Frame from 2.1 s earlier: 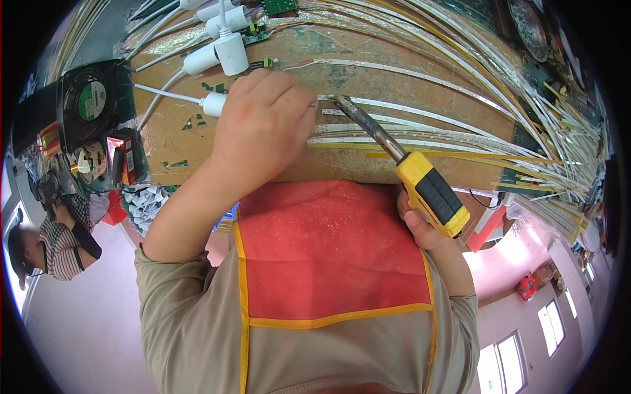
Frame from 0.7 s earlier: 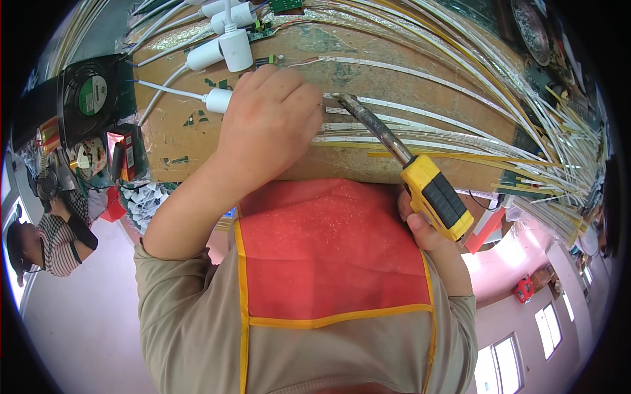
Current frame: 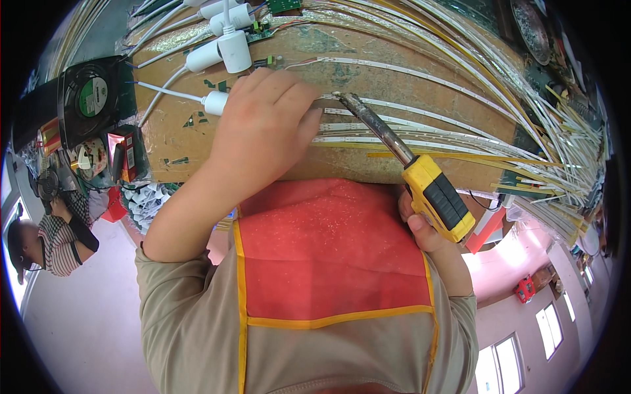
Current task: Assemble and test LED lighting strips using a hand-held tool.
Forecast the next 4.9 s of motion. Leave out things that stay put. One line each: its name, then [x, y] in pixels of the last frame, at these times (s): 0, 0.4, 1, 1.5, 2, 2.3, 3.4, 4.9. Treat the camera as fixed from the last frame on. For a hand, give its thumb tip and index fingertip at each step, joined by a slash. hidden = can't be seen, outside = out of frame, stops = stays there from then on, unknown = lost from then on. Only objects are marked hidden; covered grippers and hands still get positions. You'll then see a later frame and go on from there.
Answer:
yellow soldering gun: [423, 179] [422, 180] [426, 182] [423, 177] [426, 177] [426, 168] [452, 166] [475, 154]
white end cap with wide green driver board: [216, 103] [212, 102] [211, 100] [217, 95] [217, 95] [217, 94] hidden [229, 73]
white LED strip: [438, 114] [438, 114] [438, 114] [438, 114] [438, 114] [438, 114] [438, 114] [433, 100]
left hand: [309, 107]/[313, 96] [301, 100]/[300, 94] [306, 95]/[305, 91] [312, 96]/[310, 92] stops
right hand: [399, 216]/[403, 208] [397, 215]/[403, 211] [401, 217]/[405, 213] [401, 212]/[403, 203] [401, 213]/[403, 202] [403, 212]/[404, 196] [428, 211]/[425, 178] [457, 203]/[444, 144]

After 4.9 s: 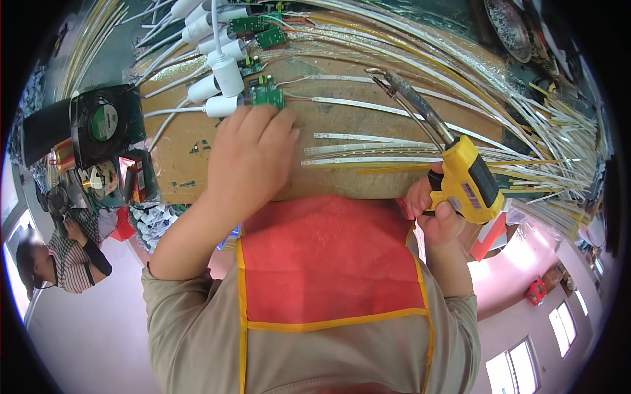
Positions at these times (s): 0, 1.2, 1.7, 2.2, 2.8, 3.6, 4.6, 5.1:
yellow soldering gun: [459, 162] [468, 157] [473, 159] [472, 157] [413, 202] [409, 194] [413, 197] [413, 199]
white end cap with wide green driver board: [227, 105] [233, 91] stops
white end cap with narrow driver board: hidden hidden [247, 145] [216, 148] stops
white LED strip: [414, 115] [412, 96] stops
right hand: [444, 211]/[430, 156] [446, 203]/[439, 150] [450, 203]/[439, 148] [447, 204]/[438, 149] [392, 236]/[398, 227] [393, 230]/[395, 220] [396, 232]/[399, 227] [396, 233]/[400, 228]

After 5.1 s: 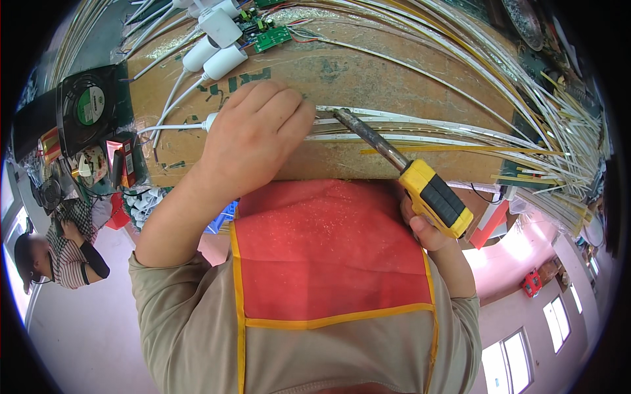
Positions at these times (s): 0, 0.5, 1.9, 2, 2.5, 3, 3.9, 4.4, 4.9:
right hand: [403, 218]/[406, 213] [401, 215]/[402, 206] [400, 217]/[398, 197] [400, 217]/[398, 196] [400, 216]/[398, 195] [400, 212]/[400, 200] [400, 216]/[399, 200] [395, 220]/[395, 195] [398, 219]/[399, 209]

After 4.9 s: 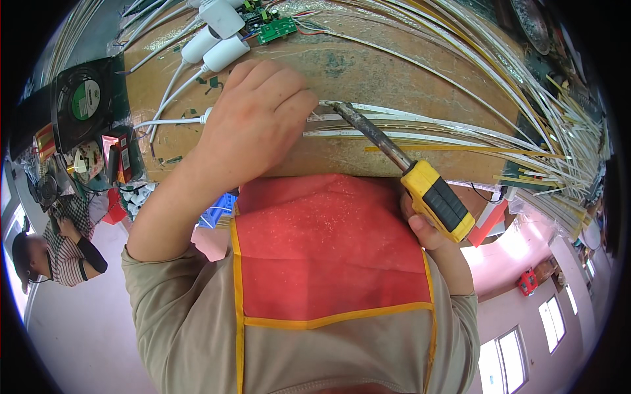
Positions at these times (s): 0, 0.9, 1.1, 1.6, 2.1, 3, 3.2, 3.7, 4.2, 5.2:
yellow soldering gun: [422, 184] [424, 182] [424, 183] [425, 183] [421, 183] [472, 175] [491, 160] [495, 148] stops
white end cap with narrow driver board: [207, 116] [207, 116] [204, 118] [206, 117] [207, 117] [207, 118] [207, 117] [206, 116] [198, 121] [229, 80]
left hand: [292, 113]/[309, 102] [298, 114]/[308, 101] [300, 113]/[311, 100] [300, 108]/[308, 101] [300, 109]/[310, 102] [300, 109]/[310, 101] [300, 109]/[310, 102] [299, 109]/[307, 102] [291, 111]/[305, 97] [297, 107]/[312, 72]
right hand: [399, 217]/[400, 207] [403, 217]/[404, 208] [403, 217]/[402, 204] [402, 216]/[403, 206] [400, 219]/[400, 206] [442, 216]/[436, 172] [464, 202]/[456, 141] [471, 192]/[461, 131] stops

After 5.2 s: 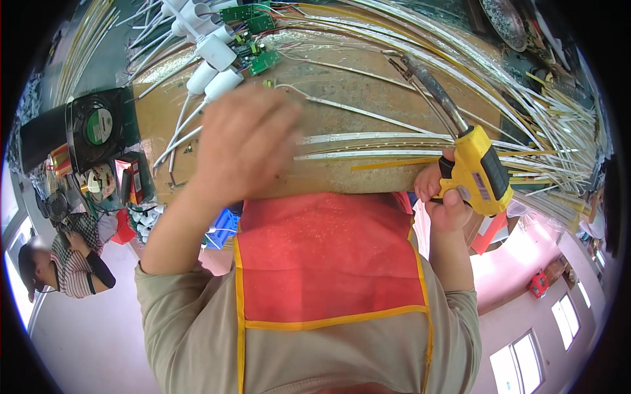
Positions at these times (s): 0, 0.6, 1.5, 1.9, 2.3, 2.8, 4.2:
yellow soldering gun: [473, 154] [473, 150] [474, 152] [476, 153] [480, 158] [489, 161] [491, 169]
left hand: [288, 134]/[297, 103] [306, 189]/[322, 144] [301, 182]/[304, 157] [302, 172]/[307, 165] [310, 171]/[313, 165] [356, 177]/[360, 167] [300, 184]/[309, 169]
right hand: [451, 198]/[440, 144] [450, 197]/[440, 141] [448, 198]/[441, 141] [449, 200]/[443, 142] [451, 203]/[447, 145] [458, 205]/[452, 145] [464, 207]/[456, 148]

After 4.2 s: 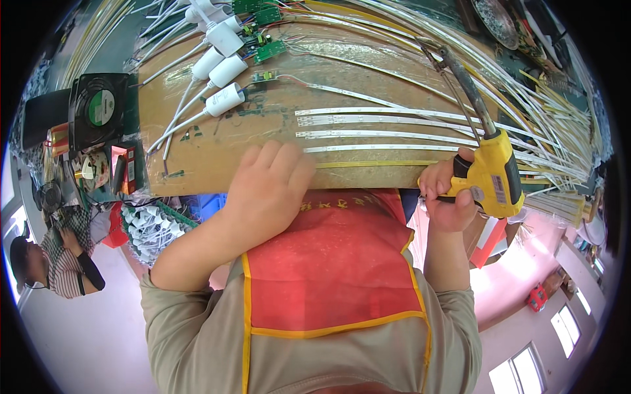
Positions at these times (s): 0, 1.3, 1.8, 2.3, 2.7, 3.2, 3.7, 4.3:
yellow soldering gun: [493, 160] [494, 154] [481, 148] [484, 148] [489, 148] [490, 148] [476, 156] [406, 180]
white end cap with narrow driver board: hidden hidden hidden hidden [223, 132] [201, 143] [203, 143] [207, 142]
left hand: [298, 180]/[308, 164] [460, 292]/[479, 292] unknown
right hand: [469, 199]/[457, 143] [463, 195]/[456, 140] [456, 191]/[448, 137] [462, 190]/[449, 137] [468, 192]/[454, 135] [466, 191]/[453, 134] [448, 204]/[440, 142] [390, 225]/[390, 213]

